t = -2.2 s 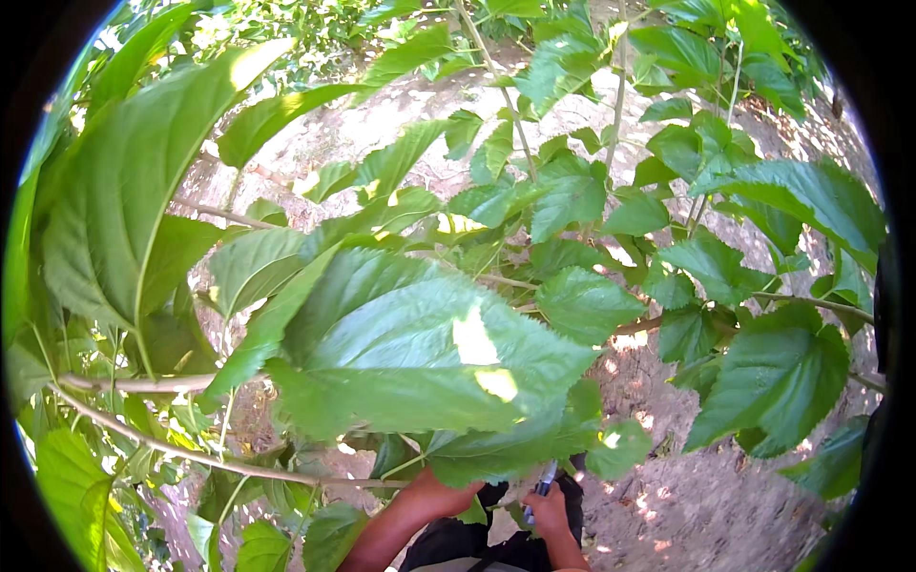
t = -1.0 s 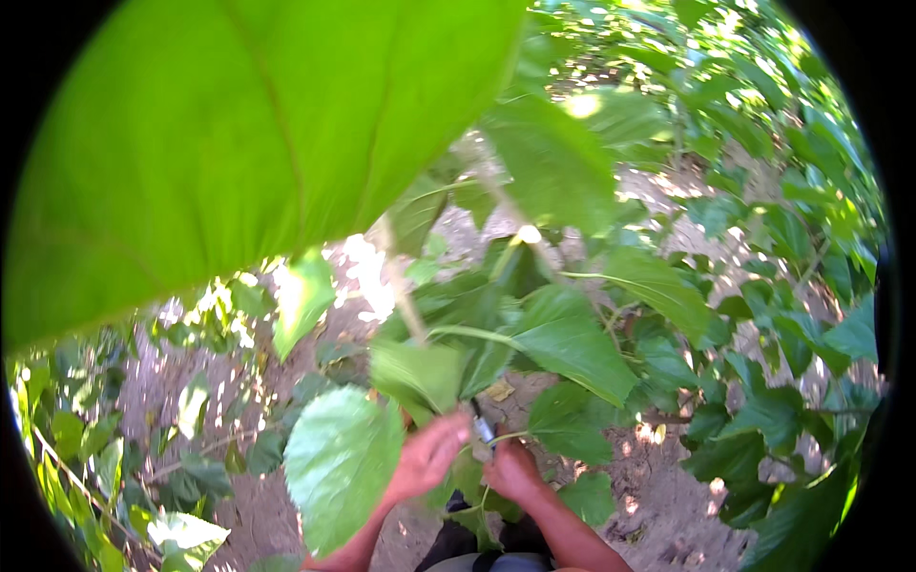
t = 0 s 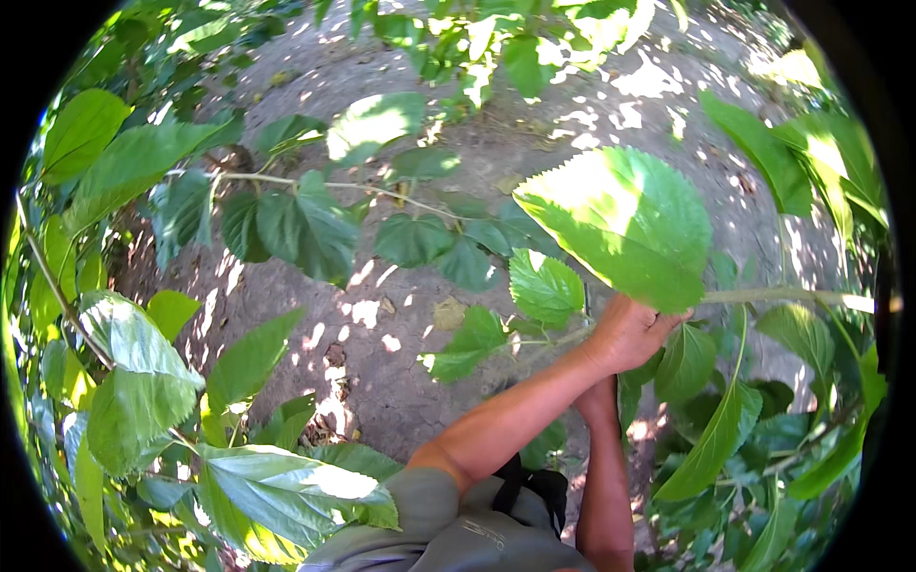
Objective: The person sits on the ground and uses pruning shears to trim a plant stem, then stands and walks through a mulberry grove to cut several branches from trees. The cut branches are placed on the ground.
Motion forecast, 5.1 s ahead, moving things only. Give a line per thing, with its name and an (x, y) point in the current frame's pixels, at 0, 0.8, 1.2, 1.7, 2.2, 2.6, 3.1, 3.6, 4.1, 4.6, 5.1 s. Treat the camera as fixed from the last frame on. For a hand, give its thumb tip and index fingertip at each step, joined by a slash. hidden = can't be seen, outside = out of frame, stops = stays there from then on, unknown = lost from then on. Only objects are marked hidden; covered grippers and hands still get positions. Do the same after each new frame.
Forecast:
pruning shears: hidden (668, 350) (686, 287) (675, 270) (682, 277) (741, 276) (789, 277) (796, 294) (811, 323) (819, 325) hidden
slender leafy mulberry branch: (816, 297) (836, 340) (838, 283) (630, 201) (612, 162) (672, 189) (741, 239) (768, 295) (783, 333) (785, 344) (785, 364)
left hand: (678, 319)/(677, 303) (753, 284)/(740, 280) (790, 181)/(772, 175) (510, 117)/(494, 119) (563, 129)/(547, 129) (640, 152)/(626, 150) (736, 167)/(725, 161) (788, 207)/(778, 201) (821, 252)/(813, 246) (828, 260)/(821, 254) (834, 285)/(829, 279)
right hand: (563, 352)/(585, 340) (658, 368)/(665, 347) (679, 310)/(691, 296) (668, 281)/(680, 282) (676, 292)/(684, 297) (735, 282)/(739, 294) (782, 273)/(784, 291) (794, 289)/(792, 306) (810, 318)/(807, 334) (818, 317)/(815, 330) (819, 318)/(813, 331)

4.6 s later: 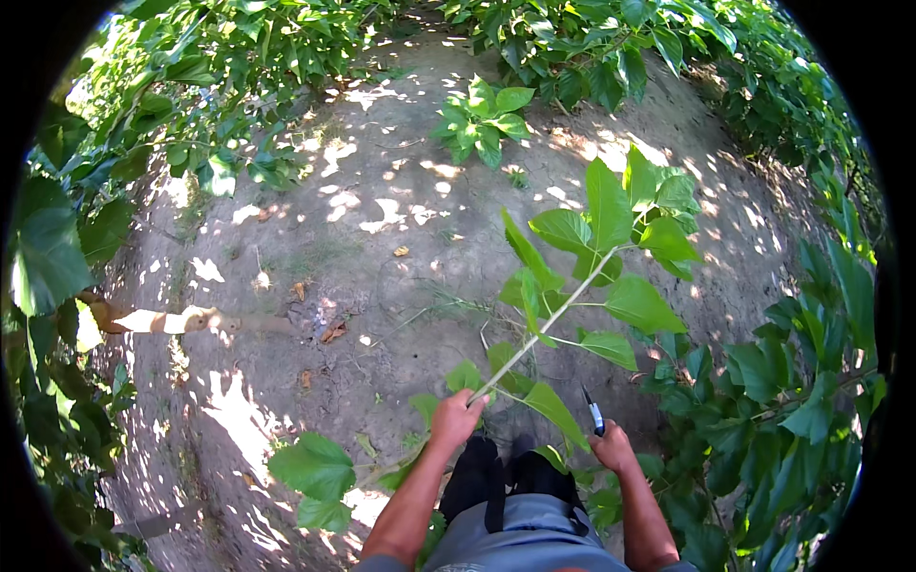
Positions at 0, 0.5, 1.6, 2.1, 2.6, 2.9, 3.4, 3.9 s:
pruning shears: (595, 416) hidden (606, 322) (555, 302) (488, 238) (483, 205) (442, 183) (414, 114)
slender leafy mulberry branch: (558, 315) (580, 300) (578, 265) stops
left hand: (487, 396)/(475, 404) (523, 355)/(510, 356) (653, 346)/(644, 326) (648, 338)/(637, 324) (382, 234)/(377, 229) (309, 312)/(306, 317) (310, 254)/(311, 254) (307, 216)/(309, 224)
right hand: (588, 438)/(603, 434) (584, 412)/(595, 405) (602, 332)/(600, 339) (544, 318)/(547, 326) (475, 254)/(479, 258) (475, 218)/(474, 223) (434, 193)/(441, 196) (406, 121)/(412, 123)

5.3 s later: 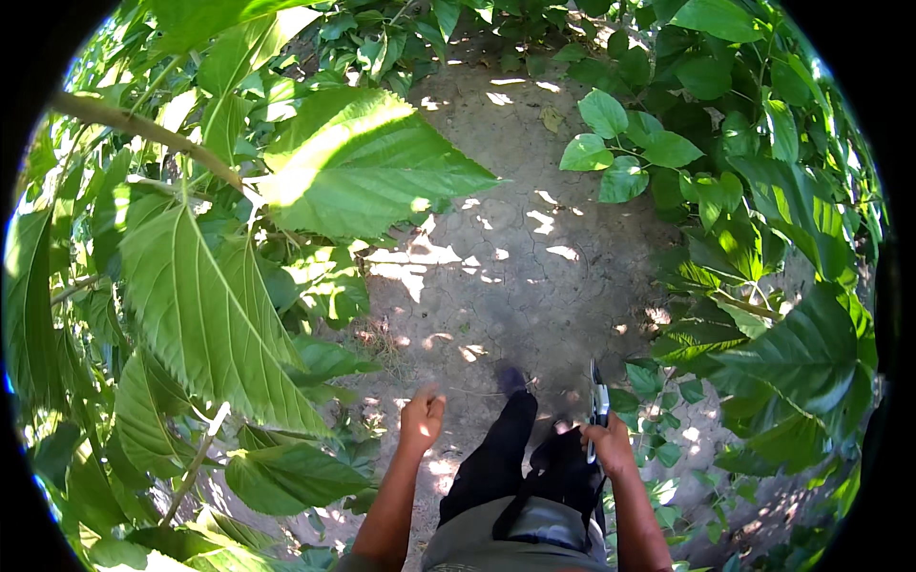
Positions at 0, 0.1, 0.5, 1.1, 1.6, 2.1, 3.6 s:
pruning shears: (598, 400) (587, 375) (565, 285) (527, 223) (480, 180) (503, 173) (523, 203)
left hand: (440, 401)/(433, 388) (438, 347)/(432, 331) (306, 139)/(329, 116) (306, 129)/(307, 130) (321, 175)/(299, 177) (346, 222)/(326, 227) (321, 234)/(315, 234)
right hand: (584, 427)/(592, 424) (573, 400)/(580, 399) (556, 307)/(562, 307) (526, 238)/(529, 239) (480, 190)/(485, 193) (505, 181)/(508, 184) (522, 209)/(528, 214)

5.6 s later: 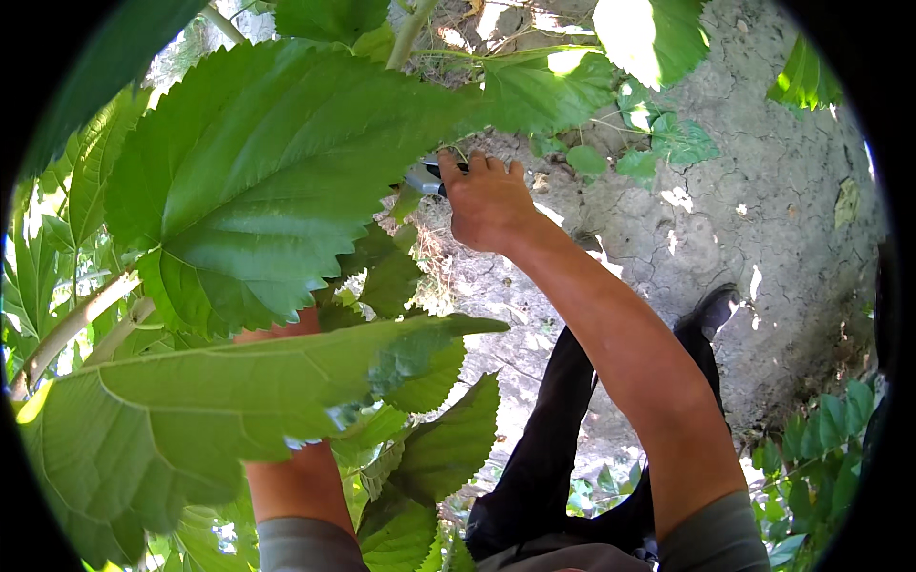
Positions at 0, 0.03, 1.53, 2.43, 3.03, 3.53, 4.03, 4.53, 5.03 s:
pruning shears: (432, 177) (437, 176) (432, 178) (425, 193) (424, 181) (485, 208) (542, 236) (591, 263) (712, 318)
long mulberry branch with thick curved stem: (419, 14) (419, 14) (419, 14) (419, 14) (419, 14) (419, 14) (419, 14) outside outside
left hand: (336, 199)/(320, 186) (341, 196)/(325, 183) (403, 172)/(414, 170) (415, 166)/(442, 162) (413, 160)/(443, 158) (422, 156)/(448, 153) (435, 160)/(454, 170) (505, 105)/(469, 91) (526, 168)/(506, 163)
right hand: (463, 212)/(454, 157) (465, 209)/(456, 154) (438, 220)/(465, 148) (443, 215)/(447, 184) (435, 204)/(452, 170) (440, 212)/(449, 181) (442, 212)/(449, 186) (598, 307)/(610, 288) (692, 348)/(703, 345)

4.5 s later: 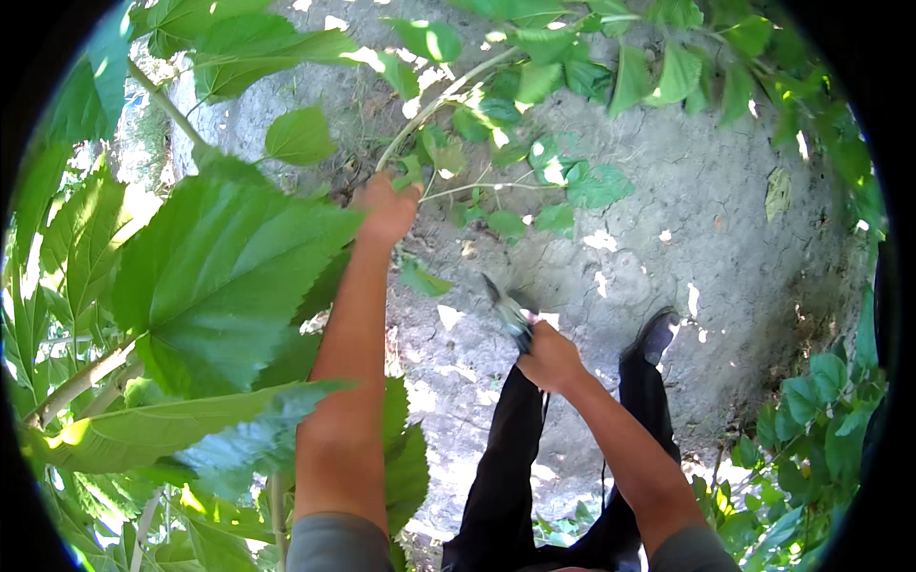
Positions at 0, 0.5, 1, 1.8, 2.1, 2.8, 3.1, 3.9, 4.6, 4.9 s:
pruning shears: (512, 319) (646, 342) (656, 324) (687, 306) (692, 367) (721, 458) (699, 501) (692, 537) (676, 551) (649, 559)
long mulberry branch with thick curved stem: (551, 36) (537, 49) (564, 38) (694, 3) (745, 55) (808, 130) (827, 144) hidden (831, 251) (810, 226)
small leafy twig: hidden (520, 228) (553, 203) hidden hidden hidden hidden hidden hidden hidden
left hand: (416, 189)/(386, 178) (444, 241)/(427, 238) (435, 159)/(424, 154) (466, 86)/(450, 94) (579, 194)/(560, 204) (627, 375)/(607, 388) (630, 396)/(618, 412) (647, 502)/(634, 509) (531, 468)/(537, 484) (492, 441)/(498, 459)
right hand: (525, 358)/(534, 339) (630, 375)/(642, 369) (642, 362)/(650, 355) (671, 344)/(673, 340) (673, 399)/(676, 392) (697, 476)/(701, 472) (671, 518)/(675, 514) (669, 548)/(675, 544) (642, 568)/(643, 566) outside/(622, 570)

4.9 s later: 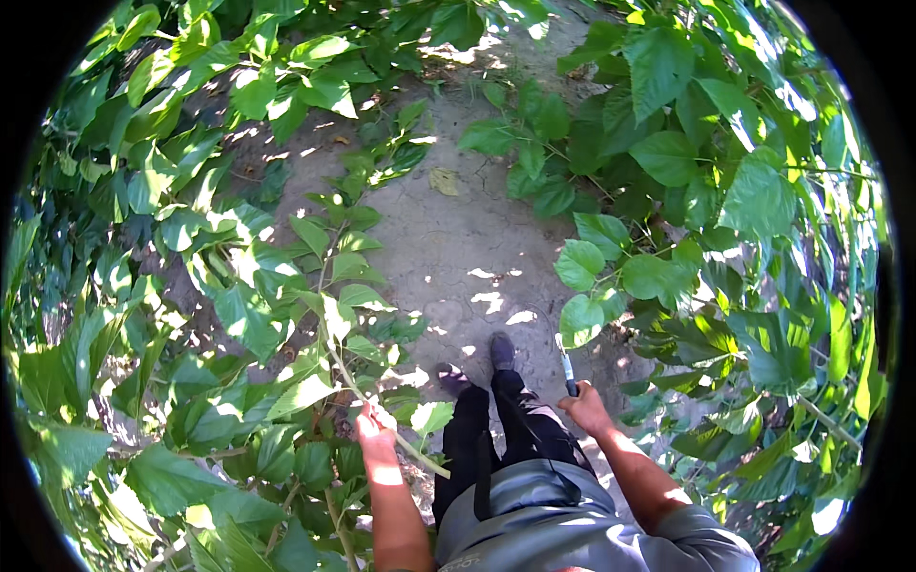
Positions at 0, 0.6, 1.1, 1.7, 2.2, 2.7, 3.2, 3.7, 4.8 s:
pruning shears: (567, 370) (594, 389) (624, 420) (587, 495) (581, 546) outside outside outside outside
long mulberry branch with thick curved stem: (325, 272) (385, 284) (464, 269) (519, 327) (612, 437) (693, 503) (729, 556) outside (686, 561)
left hand: (363, 399)/(369, 402) (419, 384)/(430, 387) (516, 348)/(516, 349) (502, 403)/(503, 401) (604, 462)/(603, 451) (737, 493)/(724, 490) (781, 542)/(775, 539) unknown
right hand: (563, 400)/(572, 396) (590, 419)/(600, 415) (611, 446)/(615, 449) (571, 507)/(572, 509) (567, 551)/(565, 553) outside outside outside outside

